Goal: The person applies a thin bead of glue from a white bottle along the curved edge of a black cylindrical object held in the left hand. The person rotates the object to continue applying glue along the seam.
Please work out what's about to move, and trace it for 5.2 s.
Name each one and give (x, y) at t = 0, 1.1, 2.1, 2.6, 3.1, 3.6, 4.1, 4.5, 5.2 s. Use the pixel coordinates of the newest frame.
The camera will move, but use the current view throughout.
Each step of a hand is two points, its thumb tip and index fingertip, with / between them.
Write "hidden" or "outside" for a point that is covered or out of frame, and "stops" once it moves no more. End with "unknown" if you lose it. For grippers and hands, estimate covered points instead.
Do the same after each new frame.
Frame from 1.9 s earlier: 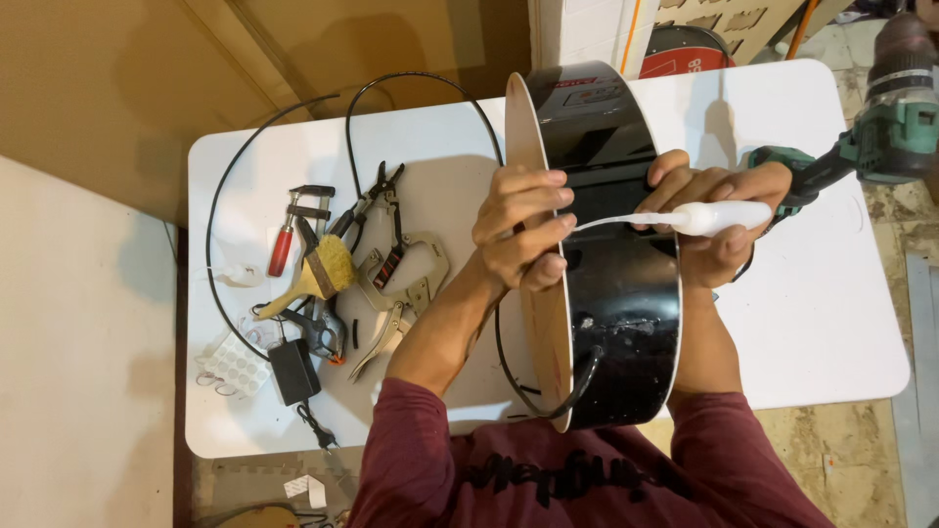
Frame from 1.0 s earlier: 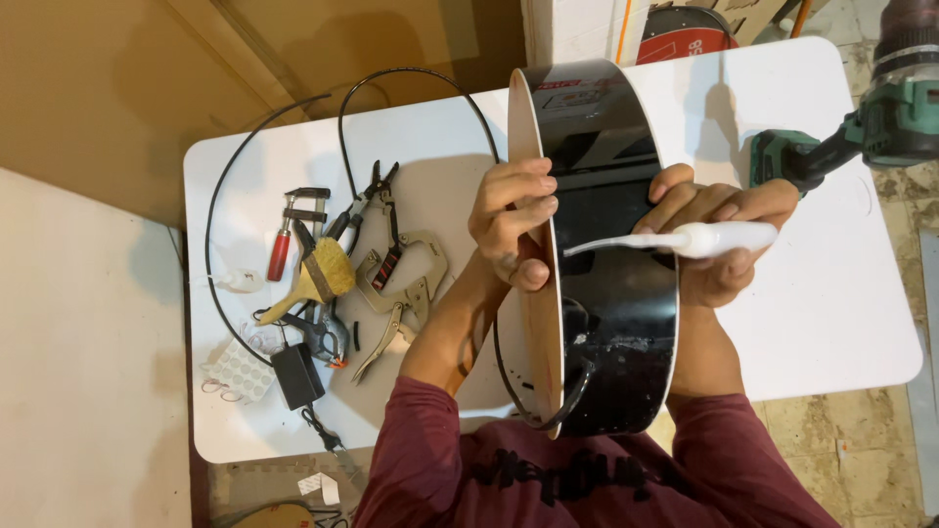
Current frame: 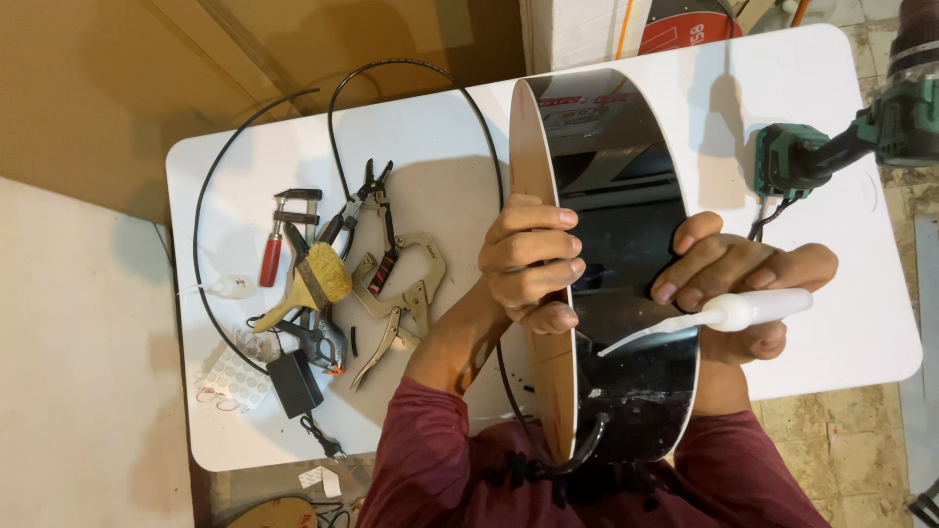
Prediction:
black cylindrical light box with cable: (613, 267) (608, 280) (612, 303) (609, 288) (609, 286) (606, 287) (609, 286) stops
white glue bottle with thin nozzle: (753, 308) (716, 271) (779, 322) (831, 315) (803, 315) (804, 314) (812, 296) (801, 275) (829, 333)
left hand: (567, 316)/(575, 272) (584, 306)/(577, 242) (577, 307)/(550, 260) (576, 324)/(560, 258) (574, 320)/(555, 266) (573, 322)/(548, 251) (573, 319)/(541, 257) (550, 324)/(564, 297) (569, 349)/(558, 296)
right hand: (779, 326)/(764, 287) (742, 294)/(716, 261) (797, 352)/(813, 304) (850, 340)/(854, 291) (825, 341)/(819, 292) (825, 341)/(819, 292) (846, 320)/(830, 269) (823, 286)/(818, 248) (855, 358)/(846, 315)

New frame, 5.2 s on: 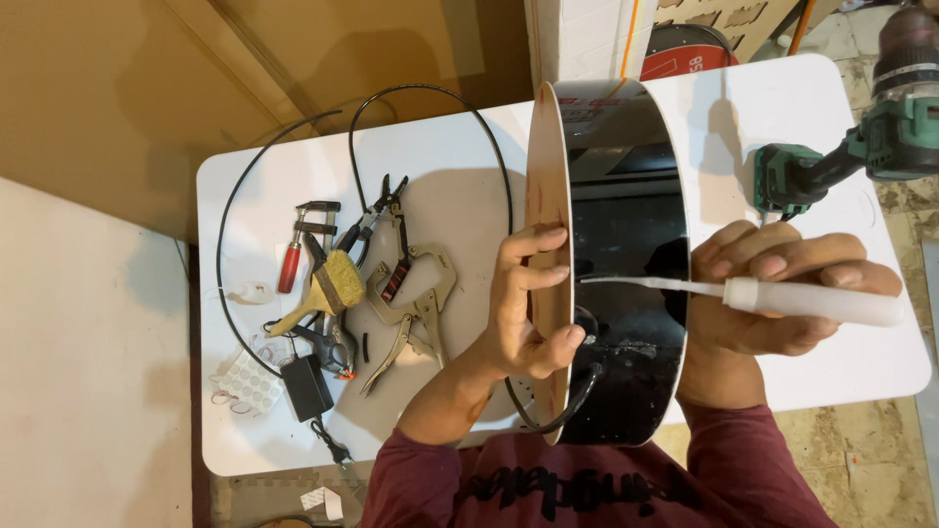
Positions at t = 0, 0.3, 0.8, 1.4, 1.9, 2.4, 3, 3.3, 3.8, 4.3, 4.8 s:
black cylindrical light box with cable: (613, 263) (610, 265) (610, 267) (608, 267) (608, 263) (612, 267) (607, 288) (605, 301) (589, 237) (588, 262) (594, 279)
white glue bottle with thin nozzle: (807, 301) (791, 315) (779, 314) (788, 290) (790, 268) (789, 254) (798, 177) (726, 177) (734, 200) (738, 276) (743, 309)
left hand: (574, 327)/(563, 277) (572, 327)/(577, 267) (572, 327)/(569, 250) (573, 328)/(566, 252) (561, 320)/(566, 298) (555, 382)/(570, 319) (546, 279)/(571, 202) (546, 272)/(568, 204) (547, 293)/(564, 206) (544, 301)/(548, 236) (547, 337)/(553, 278)
right hand: (830, 320)/(822, 285) (814, 333)/(807, 296) (797, 338)/(803, 293) (816, 312)/(802, 268) (809, 291)/(811, 243) (797, 269)/(801, 230) (829, 194)/(799, 154) (745, 182)/(736, 158) (762, 211)/(720, 191) (765, 294)/(710, 293) (771, 331)/(748, 297)

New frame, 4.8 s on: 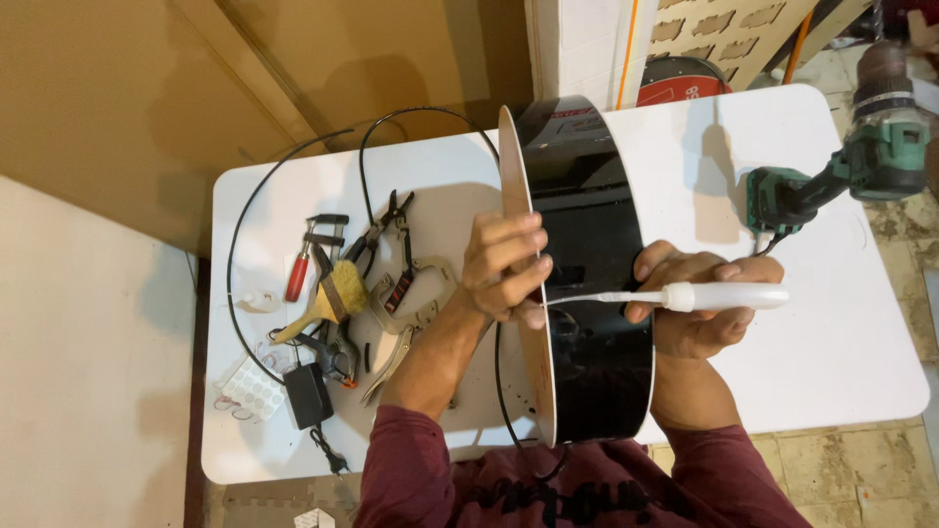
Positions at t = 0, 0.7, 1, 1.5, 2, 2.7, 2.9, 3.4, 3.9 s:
black cylindrical light box with cable: (584, 268) (577, 276) (576, 282) (586, 293) (588, 284) (586, 276) (586, 280) (586, 292) (585, 236)
white glue bottle with thin nozzle: (722, 296) (709, 353) (702, 372) (682, 206) (680, 205) (689, 229) (691, 237) (675, 160) (680, 145)
left hand: (540, 323)/(546, 268) (527, 321)/(546, 260) (512, 222)/(538, 194) (526, 297)/(546, 236) (528, 302)/(552, 245) (514, 195)/(542, 173) (512, 189)/(544, 155) (511, 178)/(540, 145) (516, 163)/(544, 119)
right hand: (747, 315)/(726, 285) (734, 371)/(712, 335) (727, 397)/(708, 356) (695, 216)/(672, 193) (703, 229)/(673, 195) (711, 235)/(685, 218) (712, 245)/(686, 228) (693, 163)/(666, 152) (706, 150)/(674, 137)

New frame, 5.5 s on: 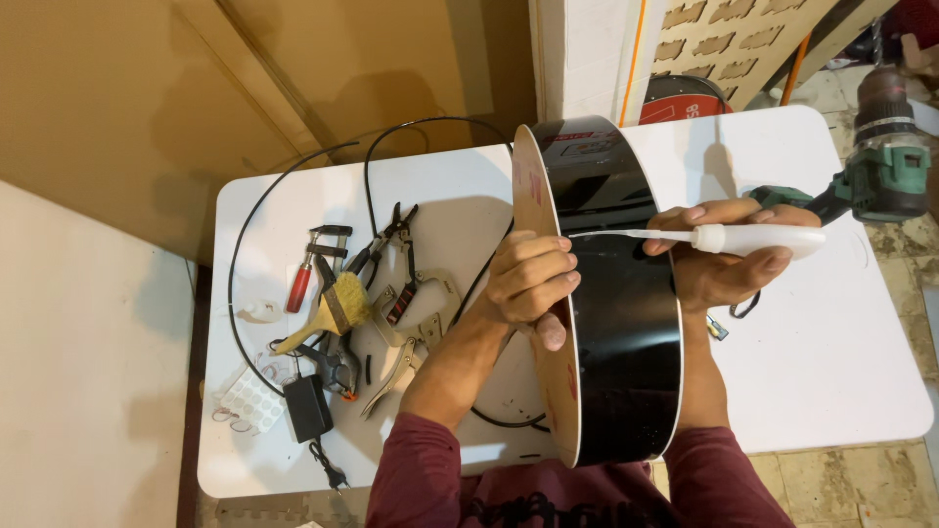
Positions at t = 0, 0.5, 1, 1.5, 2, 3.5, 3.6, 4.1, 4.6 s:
black cylindrical light box with cable: (607, 290) (605, 295) (610, 304) (606, 312) (608, 308) (603, 318) (597, 303) (591, 288) (604, 295)
white glue bottle with thin nozzle: (754, 239) (745, 244) (747, 227) (741, 236) (751, 252) (685, 168) (707, 178) (724, 223) (733, 174)
left hand: (557, 344)/(572, 282) (542, 328)/(557, 263) (542, 271)/(556, 215) (544, 284)/(553, 229) (555, 337)/(565, 281) (528, 232)/(537, 182) (532, 244)/(540, 180) (556, 302)/(547, 212) (575, 331)/(559, 231)
right hand: (779, 257)/(760, 227) (775, 260)/(748, 223) (776, 245)/(744, 220) (776, 252)/(743, 221) (748, 248)/(759, 247) (728, 183)/(695, 153) (746, 191)/(710, 160) (764, 228)/(721, 207) (773, 181)/(727, 160)

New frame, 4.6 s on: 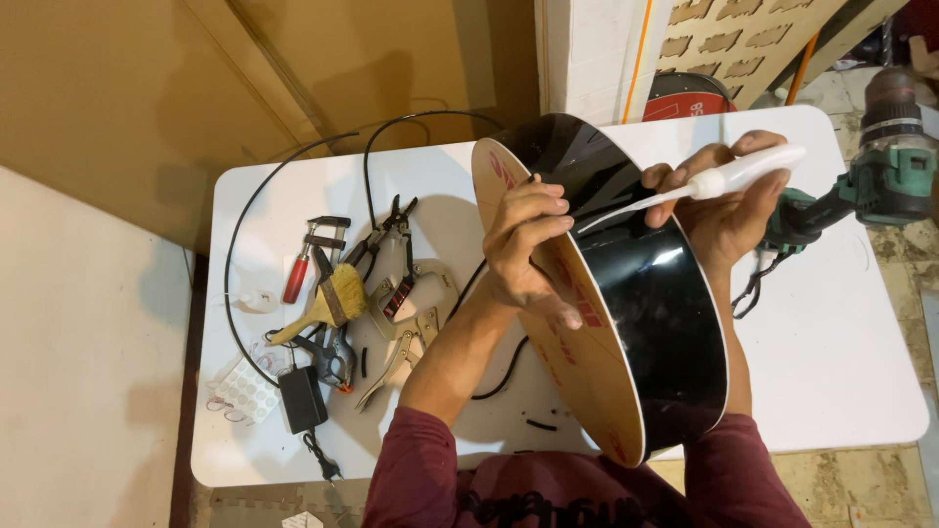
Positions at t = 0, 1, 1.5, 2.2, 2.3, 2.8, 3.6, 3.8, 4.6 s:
black cylindrical light box with cable: (607, 290) (636, 287) (659, 287) (673, 286) (671, 289) (683, 296) (704, 311) (696, 260) (659, 251)
white glue bottle with thin nozzle: (744, 170) (755, 249) (759, 262) (809, 267) (803, 269) (835, 279) (822, 233) (848, 245) (813, 227)
left hand: (577, 325)/(564, 224) (624, 356)/(608, 288) (625, 337)/(607, 292) (648, 318)/(621, 273) (644, 320)/(617, 280) (666, 331)/(640, 260) (683, 330)/(663, 228) (684, 345)/(671, 230) (667, 371)/(655, 309)
right hand: (785, 178)/(738, 155) (798, 270)/(762, 237) (798, 285)/(758, 247) (846, 278)/(804, 252) (843, 278)/(799, 252) (873, 294)/(831, 265) (866, 245)/(822, 220) (896, 252)/(849, 228) (862, 238)/(817, 210)

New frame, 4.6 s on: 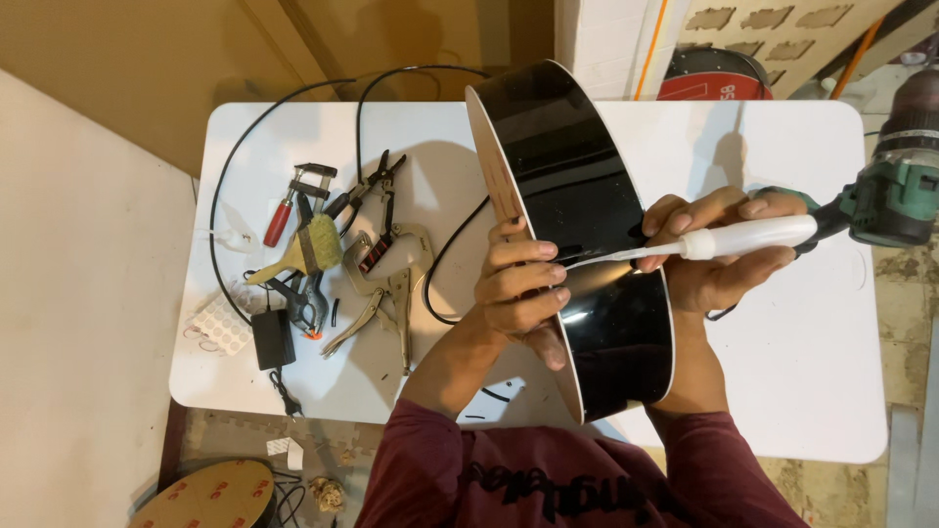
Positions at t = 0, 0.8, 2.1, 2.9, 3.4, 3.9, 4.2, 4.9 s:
black cylindrical light box with cable: (581, 242) (571, 247) (598, 302) (595, 328) (589, 257) (594, 270) (597, 273) (598, 263)
white glue bottle with thin nozzle: (745, 238) (730, 308) (721, 192) (700, 167) (742, 234) (748, 284) (728, 273) (741, 264)
left hand: (560, 366)/(566, 301) (504, 241)/(526, 187) (513, 299)/(538, 236) (520, 256)/(545, 194) (524, 301)/(550, 220) (529, 347)/(558, 276) (536, 333)/(555, 256) (540, 322)/(561, 268)
right hand: (793, 256)/(752, 220) (777, 330)/(737, 286) (763, 209)/(721, 179) (744, 189)/(707, 152) (784, 248)/(745, 214) (792, 309)/(752, 264) (768, 295)/(731, 253) (782, 283)/(744, 248)

